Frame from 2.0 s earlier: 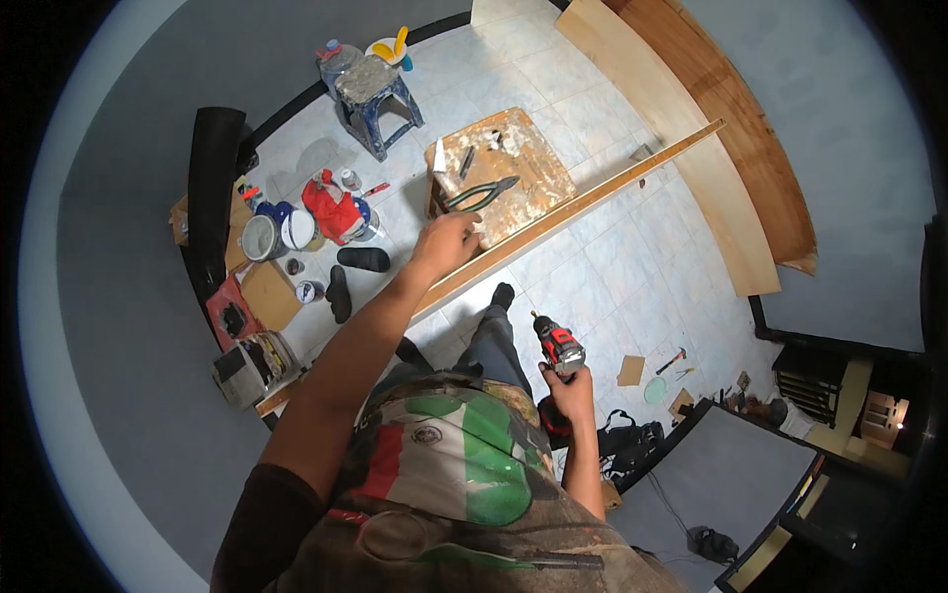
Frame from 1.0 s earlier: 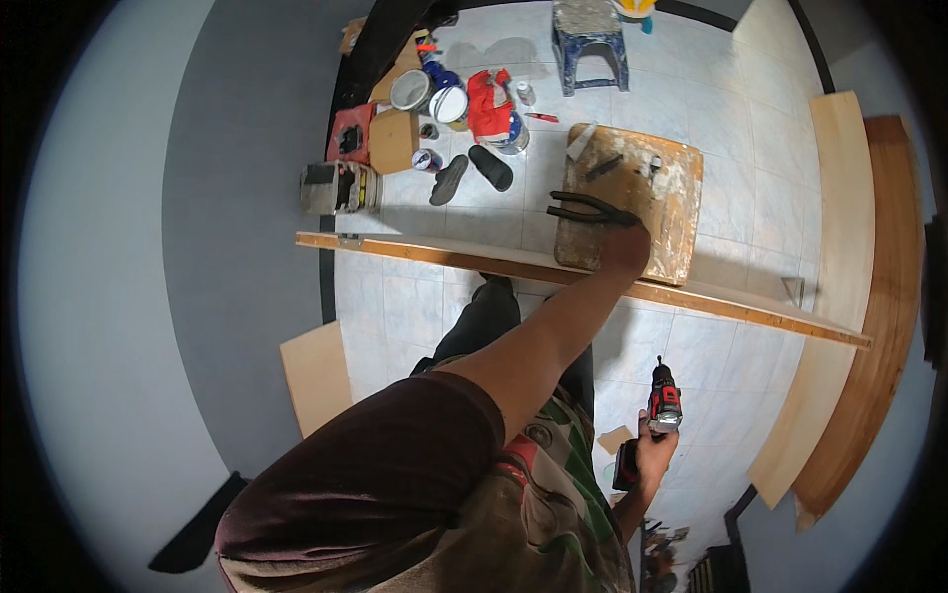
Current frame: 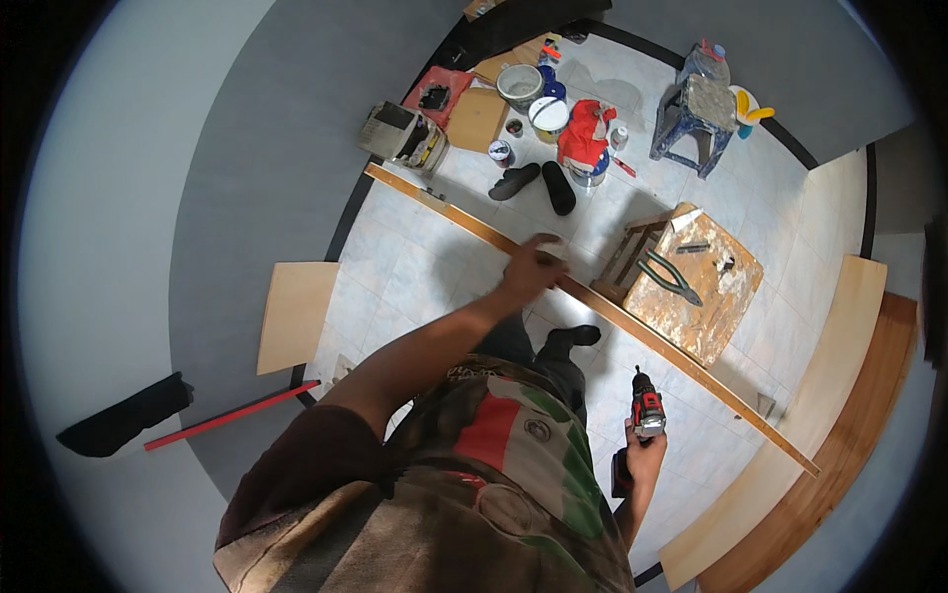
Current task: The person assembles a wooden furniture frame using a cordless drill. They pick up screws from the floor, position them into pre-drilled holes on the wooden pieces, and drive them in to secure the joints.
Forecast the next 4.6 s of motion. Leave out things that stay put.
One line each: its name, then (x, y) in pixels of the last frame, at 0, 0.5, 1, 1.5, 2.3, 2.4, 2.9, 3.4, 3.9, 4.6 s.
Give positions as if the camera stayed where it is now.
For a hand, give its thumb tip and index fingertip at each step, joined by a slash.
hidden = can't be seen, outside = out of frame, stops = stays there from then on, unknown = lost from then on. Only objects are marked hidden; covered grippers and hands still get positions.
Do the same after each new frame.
red and black cordless drill: (647, 409) (586, 358) (488, 336) (472, 313) (463, 301) (462, 296) (478, 295) (455, 266) (452, 237) (444, 233)
left hand: (564, 265)/(564, 256) (443, 204)/(448, 201) (444, 213)/(453, 211) (449, 220)/(461, 213) (448, 219)/(453, 211) stops
right hand: (628, 423)/(637, 417) (562, 376)/(577, 364) (462, 353)/(476, 342) (454, 338)/(467, 319) (444, 325)/(461, 306) (442, 322)/(460, 303) (454, 316)/(477, 297) (433, 288)/(453, 271) (432, 257)/(451, 246) (428, 251)/(445, 239)

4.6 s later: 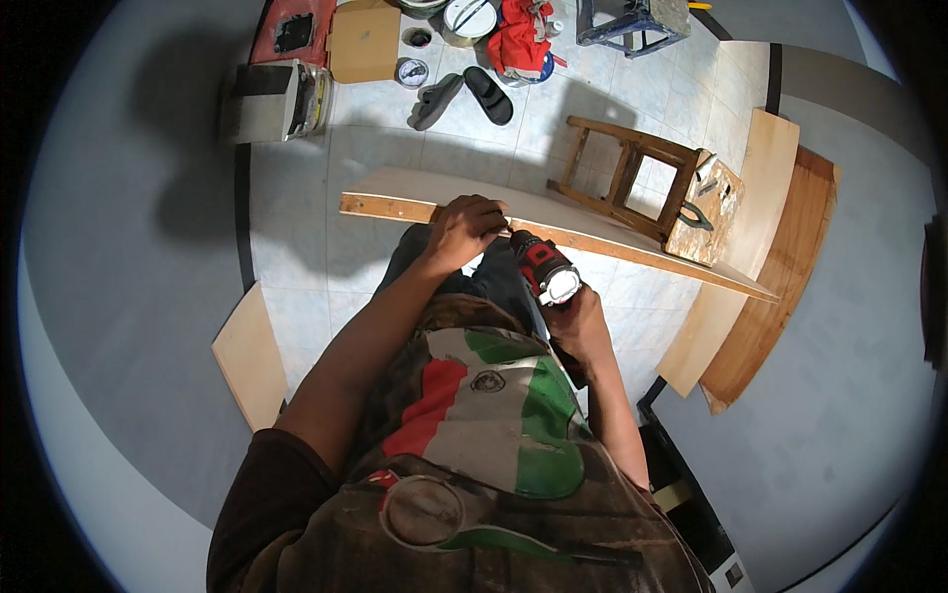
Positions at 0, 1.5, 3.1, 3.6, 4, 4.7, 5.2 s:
red and black cordless drill: (547, 270) (544, 256) (520, 248) (519, 267) (508, 249) (452, 314) (436, 301)
left hand: (498, 232)/(501, 224) (493, 208)/(500, 178) (444, 224)/(443, 206) (447, 239)/(452, 206) (431, 229)/(448, 197) (428, 228)/(435, 197) (435, 221)/(429, 198)
right hand: (545, 302)/(548, 276) (549, 279)/(549, 230) (542, 265)/(543, 246) (547, 287)/(541, 281) (533, 281)/(532, 270) (423, 306)/(434, 304) (403, 309)/(428, 305)

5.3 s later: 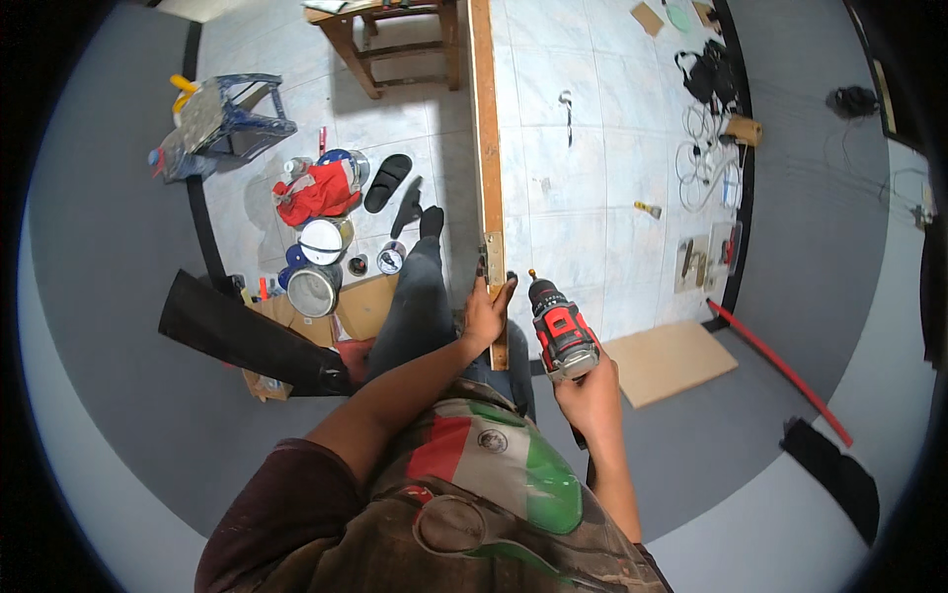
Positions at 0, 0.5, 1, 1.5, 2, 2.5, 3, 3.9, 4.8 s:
red and black cordless drill: (563, 332) (511, 303) (509, 308) (507, 300) (499, 297) (498, 291) (478, 309) stops
small metal screw: hidden (478, 249) (504, 226) (503, 235) hidden hidden hidden hidden hidden
left hand: (513, 284)/(492, 272) (471, 255)/(476, 249) (507, 223)/(499, 170) (506, 231)/(497, 166) (497, 220)/(487, 169) (510, 250)/(513, 277) (493, 263)/(495, 288) (472, 273)/(470, 301) (461, 286)/(465, 309)
right hand: (561, 368)/(564, 337) (506, 343)/(528, 305) (505, 347)/(528, 309) (508, 341)/(527, 300) (509, 341)/(528, 298) (515, 320)/(527, 291) (500, 335)/(512, 311) stops

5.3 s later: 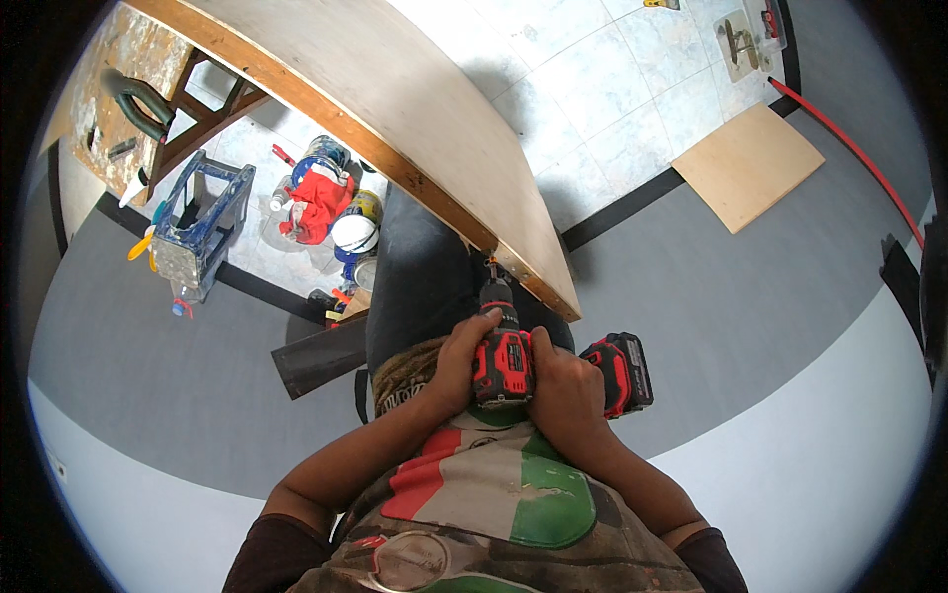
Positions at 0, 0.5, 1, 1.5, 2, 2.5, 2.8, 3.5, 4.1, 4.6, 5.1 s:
left hand: (488, 337)/(497, 321) (489, 341)/(494, 320) (491, 343)/(494, 318) (490, 343)/(494, 321) (493, 345)/(495, 320) (494, 347)/(495, 323) (494, 347)/(496, 323) (492, 339)/(496, 327) (492, 302)/(510, 321) (509, 303)/(525, 322) (507, 304)/(521, 323)

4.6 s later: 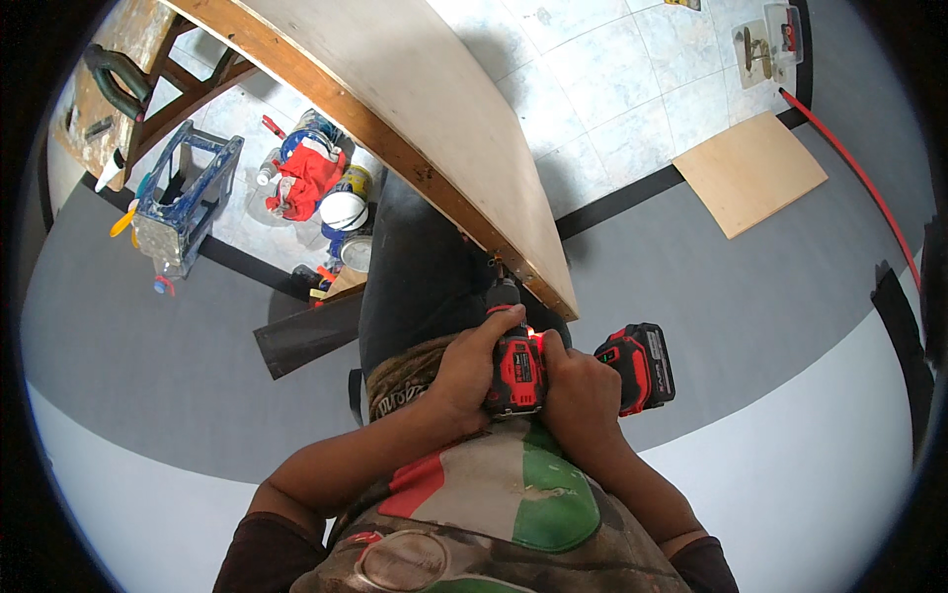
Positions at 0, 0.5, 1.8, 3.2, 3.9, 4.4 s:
red and black cordless drill: (515, 363) (510, 369) (511, 361) (567, 384) (628, 388) (674, 357)
left hand: (515, 310)/(530, 330) (512, 311)/(525, 330) (510, 303)/(526, 322) (501, 234)/(489, 212) (423, 193)/(431, 186) (459, 203)/(451, 192)
right hand: (549, 365)/(551, 351) (541, 375)/(550, 357) (548, 368)/(554, 353) (553, 403)/(574, 375) (605, 404)/(618, 392) (652, 366)/(662, 360)

